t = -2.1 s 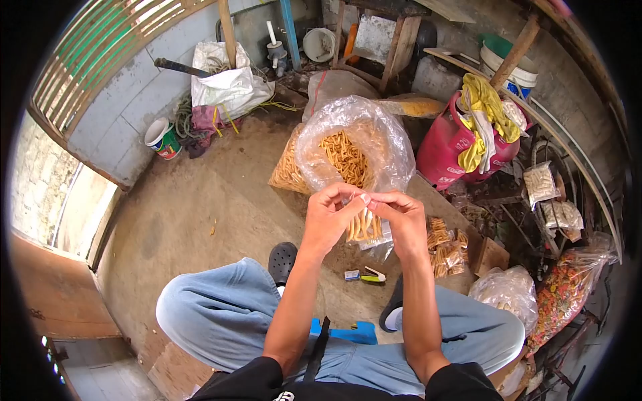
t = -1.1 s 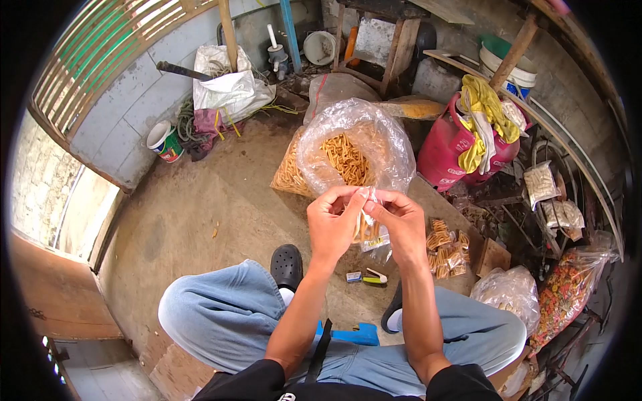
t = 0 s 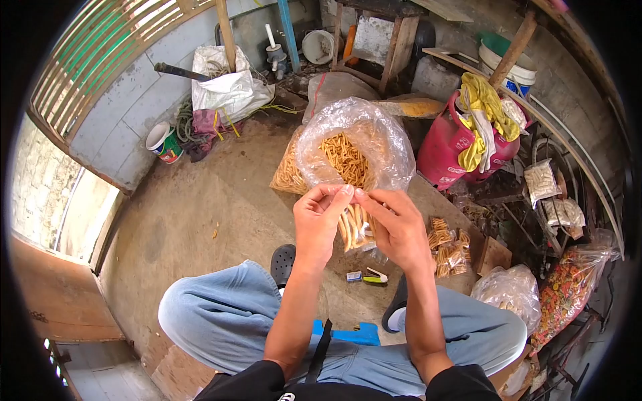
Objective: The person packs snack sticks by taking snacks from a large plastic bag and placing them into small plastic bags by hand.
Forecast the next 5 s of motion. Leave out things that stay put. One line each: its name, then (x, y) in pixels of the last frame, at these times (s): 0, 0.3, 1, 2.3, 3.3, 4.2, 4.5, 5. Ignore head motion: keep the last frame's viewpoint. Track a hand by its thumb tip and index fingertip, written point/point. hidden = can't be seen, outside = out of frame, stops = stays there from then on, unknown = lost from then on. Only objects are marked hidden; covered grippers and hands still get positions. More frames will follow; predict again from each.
small clear bag filled with snack sticks: (356, 223) (358, 219) (366, 222) (370, 222) (371, 223) (376, 225) (371, 226) (369, 231)
left hand: (347, 190)/(347, 190) (352, 192)/(351, 188) (362, 198)/(359, 190) (361, 204)/(364, 194) (369, 208)/(369, 206) (376, 211)/(375, 209) (369, 210)/(370, 208) (368, 207)/(371, 204)
right hand: (374, 215)/(363, 196) (373, 215)/(366, 197) (377, 206)/(374, 193) (379, 201)/(378, 204) (378, 207)/(378, 204) (386, 198)/(382, 198) (381, 209)/(375, 197) (382, 213)/(377, 204)

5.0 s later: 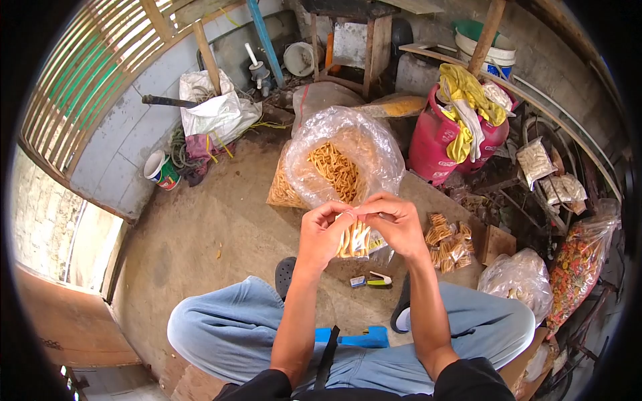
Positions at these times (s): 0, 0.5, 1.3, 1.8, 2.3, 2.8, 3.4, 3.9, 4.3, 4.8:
small clear bag filled with snack sticks: (354, 237) (356, 242) (353, 233) (347, 225) (340, 228) (346, 232) (360, 234) (358, 236) (362, 237) (370, 239)
lime-green stapler: (380, 281) (380, 281) (380, 281) (380, 281) (380, 281) (374, 282) (387, 215) (380, 233) (384, 234) (390, 234)
left hand: (351, 213)/(353, 210) (350, 219)/(354, 213) (359, 216)/(357, 212) (355, 214)/(354, 213) (346, 214)/(345, 214) (354, 223)/(351, 222) (369, 228)/(363, 227) (374, 237)/(364, 232) (376, 240)/(371, 230) (378, 243)/(381, 227)
right hand: (366, 218)/(359, 209) (371, 222)/(361, 217) (366, 216)/(365, 214) (365, 213)/(363, 211) (372, 273)/(378, 264) (375, 289)/(377, 274) (397, 225)/(386, 208) (389, 246)/(386, 230) (391, 247)/(390, 232) (392, 246)/(390, 234)

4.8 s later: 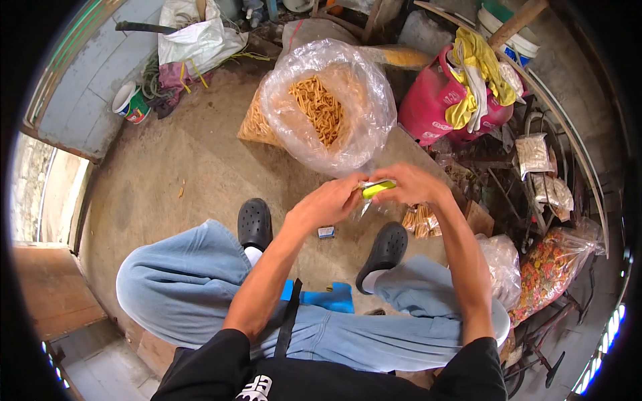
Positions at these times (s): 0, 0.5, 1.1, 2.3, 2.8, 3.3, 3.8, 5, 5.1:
small clear bag filled with snack sticks: (357, 190) (344, 187) (348, 188) (433, 217) (435, 211) stops
lime-green stapler: (378, 187) (379, 187) (348, 233) stops
left hand: (358, 195)/(364, 178) (347, 179)/(352, 172) (348, 172)/(346, 171) (380, 192)/(374, 183) (359, 173)/(364, 178) (333, 156)/(342, 177) (331, 145)/(329, 145) (336, 150)/(327, 143) (334, 150)/(326, 147)
right hand: (375, 202)/(373, 187) (369, 196)/(369, 194) (346, 238)/(350, 229) (424, 217)/(428, 215) (414, 212)/(419, 212) (359, 153)/(361, 150) (334, 137)/(339, 134) (321, 132)/(325, 131) (324, 130)/(327, 128)

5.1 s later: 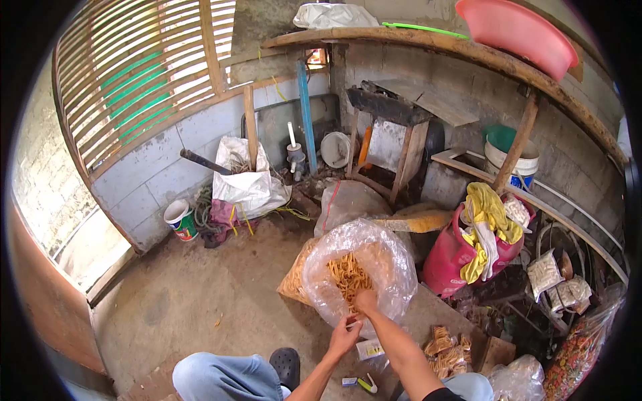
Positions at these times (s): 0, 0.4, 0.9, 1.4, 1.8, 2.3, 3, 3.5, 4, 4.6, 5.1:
left hand: (361, 321)/(355, 316) (360, 330)/(341, 316) (350, 320)/(343, 314) (356, 333)/(343, 334) (358, 342)/(345, 342) (356, 342)/(342, 342) (360, 341)/(347, 341) (363, 342)/(351, 341) (361, 343)/(347, 344) (362, 344)/(353, 344) (357, 344)/(352, 342)
right hand: (355, 295)/(357, 294) (357, 281)/(355, 283) (353, 309)/(356, 305) (369, 311)/(371, 307) (359, 318)/(355, 301) (354, 318)/(356, 304) (363, 314)/(360, 296) (361, 305)/(359, 293) (367, 296)/(365, 284) (365, 299)/(364, 289) (350, 286)/(355, 286)

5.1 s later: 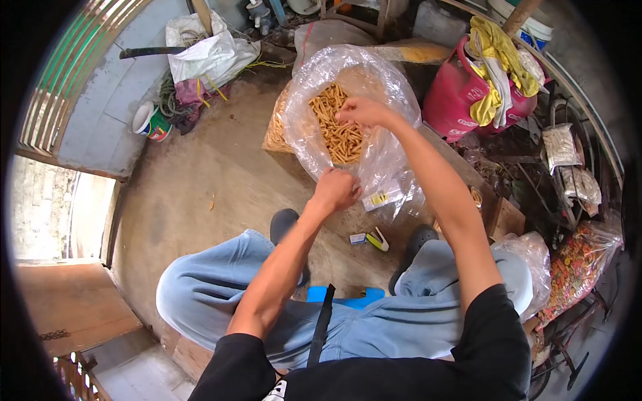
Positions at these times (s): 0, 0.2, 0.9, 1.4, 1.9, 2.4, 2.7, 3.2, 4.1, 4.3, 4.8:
small clear plastic bag: hidden hidden (407, 192) (429, 161) (365, 156) (329, 140) (333, 123) (340, 115) (338, 75) (330, 82) (319, 92)
left hand: (359, 190)/(353, 189) (358, 187)/(352, 184) (367, 175)/(365, 163) (385, 144)/(379, 130) (360, 129)/(361, 132) (318, 130)/(333, 133) (315, 107)/(325, 103) (344, 110)/(323, 114) (311, 73)/(319, 98) (304, 69)/(304, 126) (283, 55)/(281, 159)
right hand: (339, 118)/(346, 118) (401, 92)/(398, 105) (395, 202)/(402, 196) (439, 143)/(436, 142) (373, 125)/(375, 129) (358, 144)/(353, 134) (358, 119)/(351, 112) (372, 117)/(364, 84) (398, 80)/(373, 76) (384, 97)/(354, 104) (371, 140)/(340, 110)

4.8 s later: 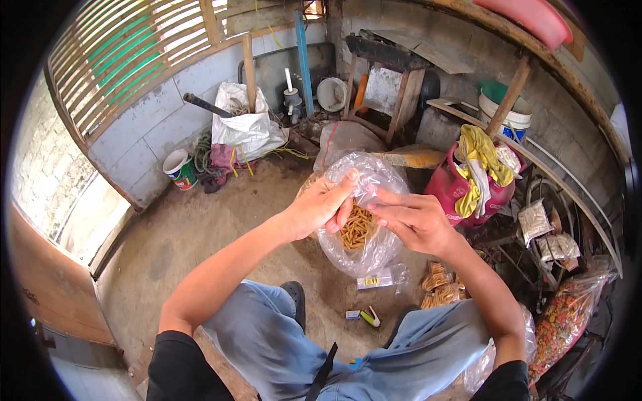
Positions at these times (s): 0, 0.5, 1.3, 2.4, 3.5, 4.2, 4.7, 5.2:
small clear plastic bag: (365, 190) (369, 187) (366, 208) (345, 189) (357, 195) (363, 200) (362, 201) (384, 175)
single yellow snack stick: hidden hidden hidden hidden (408, 174) (363, 207) (350, 216) (372, 185)
left hand: (352, 168)/(337, 223) (336, 159)/(336, 191) (354, 208)/(343, 203) (354, 201)/(343, 190) (365, 215)/(358, 184) (368, 216)/(365, 189) (342, 183)/(367, 174) (358, 179)/(380, 189)
right hand: (387, 218)/(375, 201) (410, 182)/(399, 185) (387, 195)/(377, 199) (367, 222)/(364, 221) (421, 172)/(423, 164) (387, 205)/(377, 193) (361, 224)/(357, 217) (392, 191)/(391, 185)

